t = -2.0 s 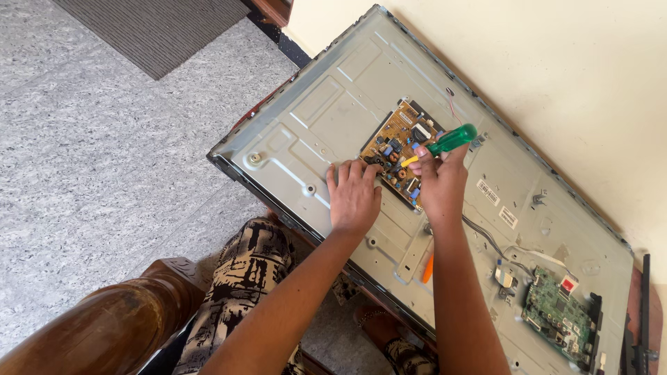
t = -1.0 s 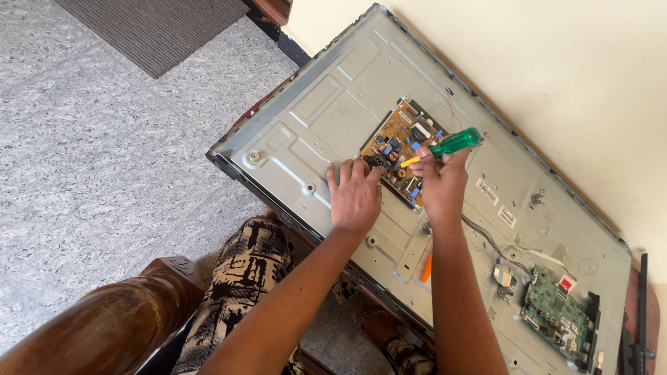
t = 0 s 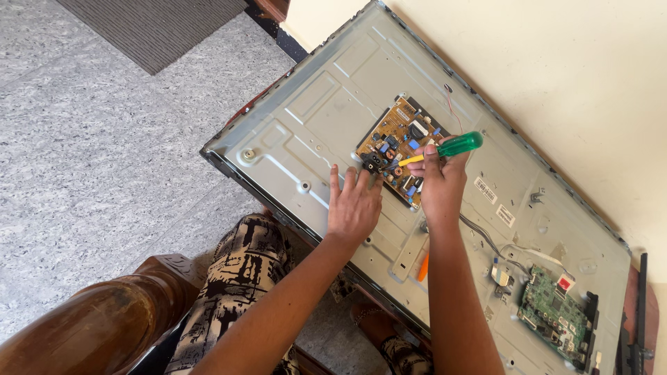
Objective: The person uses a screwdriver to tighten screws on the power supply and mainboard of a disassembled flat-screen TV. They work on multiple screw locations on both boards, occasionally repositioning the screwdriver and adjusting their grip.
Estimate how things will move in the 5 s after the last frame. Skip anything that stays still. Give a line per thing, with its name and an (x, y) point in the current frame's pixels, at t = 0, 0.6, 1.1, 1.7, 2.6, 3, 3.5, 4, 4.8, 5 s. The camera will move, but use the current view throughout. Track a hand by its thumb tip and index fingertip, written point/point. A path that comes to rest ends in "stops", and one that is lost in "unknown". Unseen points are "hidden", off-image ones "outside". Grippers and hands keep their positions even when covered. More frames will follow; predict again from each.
green-handled screwdriver with yellow shaft: (440, 151) (429, 143) (424, 144) (419, 148) (416, 150) (414, 149) (418, 151) (418, 158) (424, 156) (419, 154)
right hand: (431, 145)/(439, 142) (431, 135)/(434, 131) (436, 129)/(463, 99) (435, 125)/(447, 98) (447, 137)/(443, 117) (436, 137)/(441, 113) (434, 126)/(444, 112) (437, 140)/(438, 120) (437, 145)/(437, 112) (426, 143)/(433, 115)

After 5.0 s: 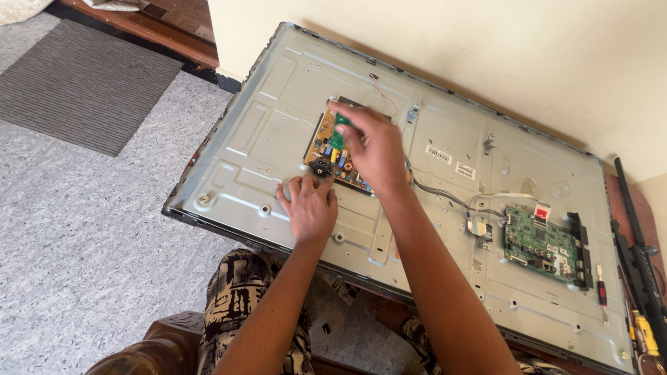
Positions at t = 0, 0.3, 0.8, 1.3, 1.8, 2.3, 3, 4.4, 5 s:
green-handled screwdriver with yellow shaft: (337, 141) (349, 141) (353, 144) (327, 146) (359, 140) (552, 263) (545, 278) (482, 294) (482, 292)
left hand: (331, 193)/(331, 179) (329, 194)/(330, 178) (331, 194)/(332, 179) (330, 194)/(330, 179) (332, 195)/(331, 177) (372, 213)/(378, 198) (435, 231)/(432, 229) (301, 164)/(293, 161) (300, 163)/(293, 162)
right hand: (340, 129)/(332, 103) (343, 115)/(354, 94) (351, 110)/(357, 107) (321, 135)/(327, 118) (346, 129)/(357, 115) (614, 262)/(576, 264) (597, 279)/(570, 277) (516, 279)/(495, 281) (517, 276)/(495, 278)

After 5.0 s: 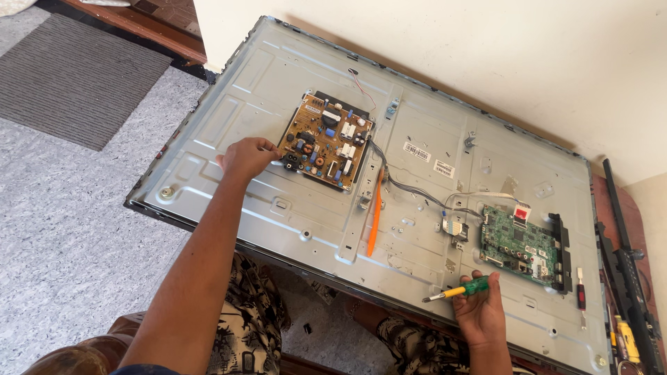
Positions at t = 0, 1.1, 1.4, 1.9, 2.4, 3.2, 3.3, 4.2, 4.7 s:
green-handled screwdriver with yellow shaft: (463, 290) (461, 287) (426, 230) (291, 122) (266, 122) (273, 122) stops
right hand: (499, 274)/(477, 276) (495, 273)/(475, 275) (452, 238)/(454, 227) (296, 112)/(318, 76) (265, 114)/(276, 80) (277, 116)/(281, 78) (278, 117)/(282, 79) stops

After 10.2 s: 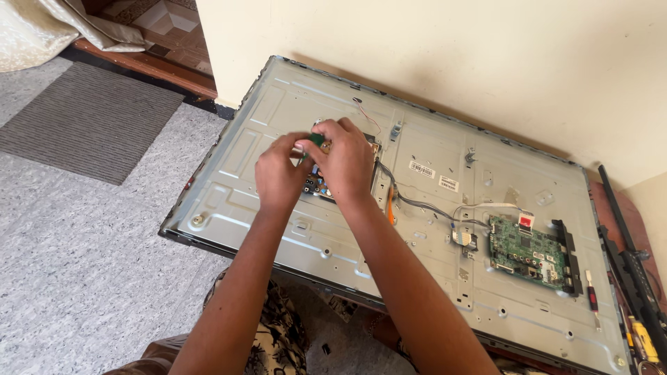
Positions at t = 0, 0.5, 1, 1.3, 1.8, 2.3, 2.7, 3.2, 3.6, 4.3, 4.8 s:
green-handled screwdriver with yellow shaft: (312, 147) (307, 152) (332, 151) (541, 222) (563, 312) (560, 308) (550, 306) (549, 306) (558, 320) (523, 308) (450, 162)
left hand: (312, 155)/(305, 136) (313, 156)/(301, 146) (329, 173)/(310, 145) (397, 222)/(401, 205) (427, 245)/(428, 239) (442, 235)/(439, 232) (408, 222)/(409, 214) (388, 228)/(384, 219) (393, 248)/(390, 236) (356, 197)/(351, 189) (375, 141)/(376, 132)
right hand: (303, 142)/(315, 126) (306, 147)/(309, 127) (341, 150)/(345, 137) (579, 220)/(557, 208) (603, 291)/(577, 284) (596, 286)/(570, 277) (586, 282)/(559, 276) (586, 282)/(559, 278) (597, 296)/(571, 292) (538, 275)/(527, 266) (464, 158)/(454, 158)

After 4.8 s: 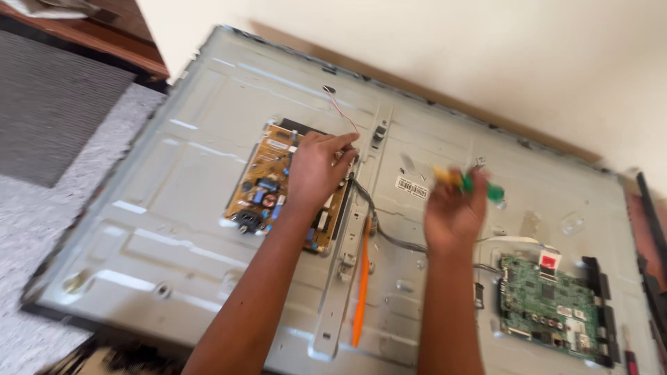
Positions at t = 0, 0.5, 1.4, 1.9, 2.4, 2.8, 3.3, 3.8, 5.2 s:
green-handled screwdriver with yellow shaft: (463, 181) (433, 142) (438, 145) (435, 146) (438, 146) (444, 141) (440, 140) stops
left hand: (352, 152)/(353, 139) (365, 151)/(364, 146) (366, 159)/(368, 151) (365, 158)/(368, 153) (364, 157)/(365, 154) (358, 134)/(347, 156) (365, 135)/(356, 159) stops
right hand: (485, 178)/(469, 176) (448, 140)/(445, 134) (443, 138)/(444, 134) (438, 138)/(442, 133) (440, 138)/(444, 134) (438, 134)/(448, 127) (432, 131)/(442, 123) stops

